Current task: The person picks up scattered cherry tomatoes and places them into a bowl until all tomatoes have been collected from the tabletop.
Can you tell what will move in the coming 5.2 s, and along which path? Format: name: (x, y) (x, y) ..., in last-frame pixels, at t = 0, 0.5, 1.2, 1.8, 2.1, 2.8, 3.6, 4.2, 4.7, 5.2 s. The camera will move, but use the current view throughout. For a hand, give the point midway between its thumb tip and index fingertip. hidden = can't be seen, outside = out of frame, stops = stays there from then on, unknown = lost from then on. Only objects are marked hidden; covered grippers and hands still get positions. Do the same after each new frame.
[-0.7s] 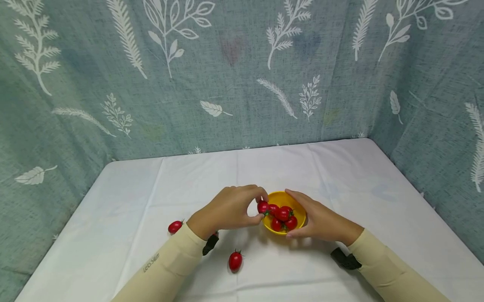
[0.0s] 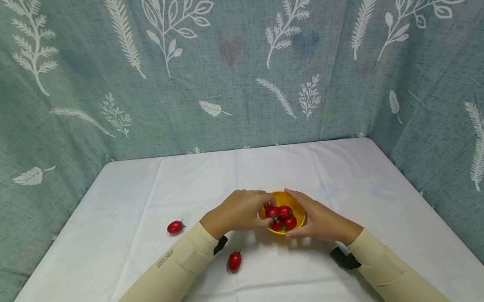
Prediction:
red cherry tomato: (208, 233) (208, 233) (208, 233) (208, 233) (206, 233) (213, 227) (253, 209) (271, 212) (274, 217) (274, 217)
left hand: (263, 215) (263, 216) (234, 216) (202, 231) (200, 232) (207, 228) (248, 211) (268, 211) (269, 216) (268, 218)

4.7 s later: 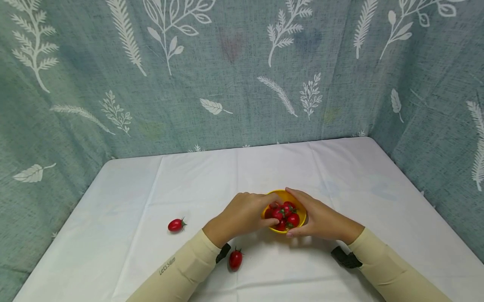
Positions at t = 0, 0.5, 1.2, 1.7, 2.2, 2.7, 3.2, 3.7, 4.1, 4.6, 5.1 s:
red cherry tomato: (175, 225) (175, 225) (175, 225) (175, 225) (175, 225) (174, 226) (180, 221) (203, 210) (224, 206) (257, 207) (267, 208)
left hand: (270, 215) (269, 216) (222, 211) (184, 221) (169, 228) (168, 228) (175, 222) (196, 212) (217, 209) (249, 208) (260, 209)

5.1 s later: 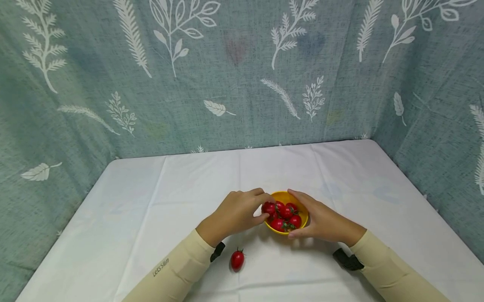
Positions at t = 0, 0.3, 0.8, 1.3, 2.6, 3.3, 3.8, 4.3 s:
red cherry tomato: (237, 260) (237, 260) (237, 260) (237, 260) (239, 256) (243, 248) (256, 219) (272, 212)
left hand: (262, 209) (262, 210) (245, 217) (224, 236) (231, 257) (236, 249) (248, 222) (262, 212)

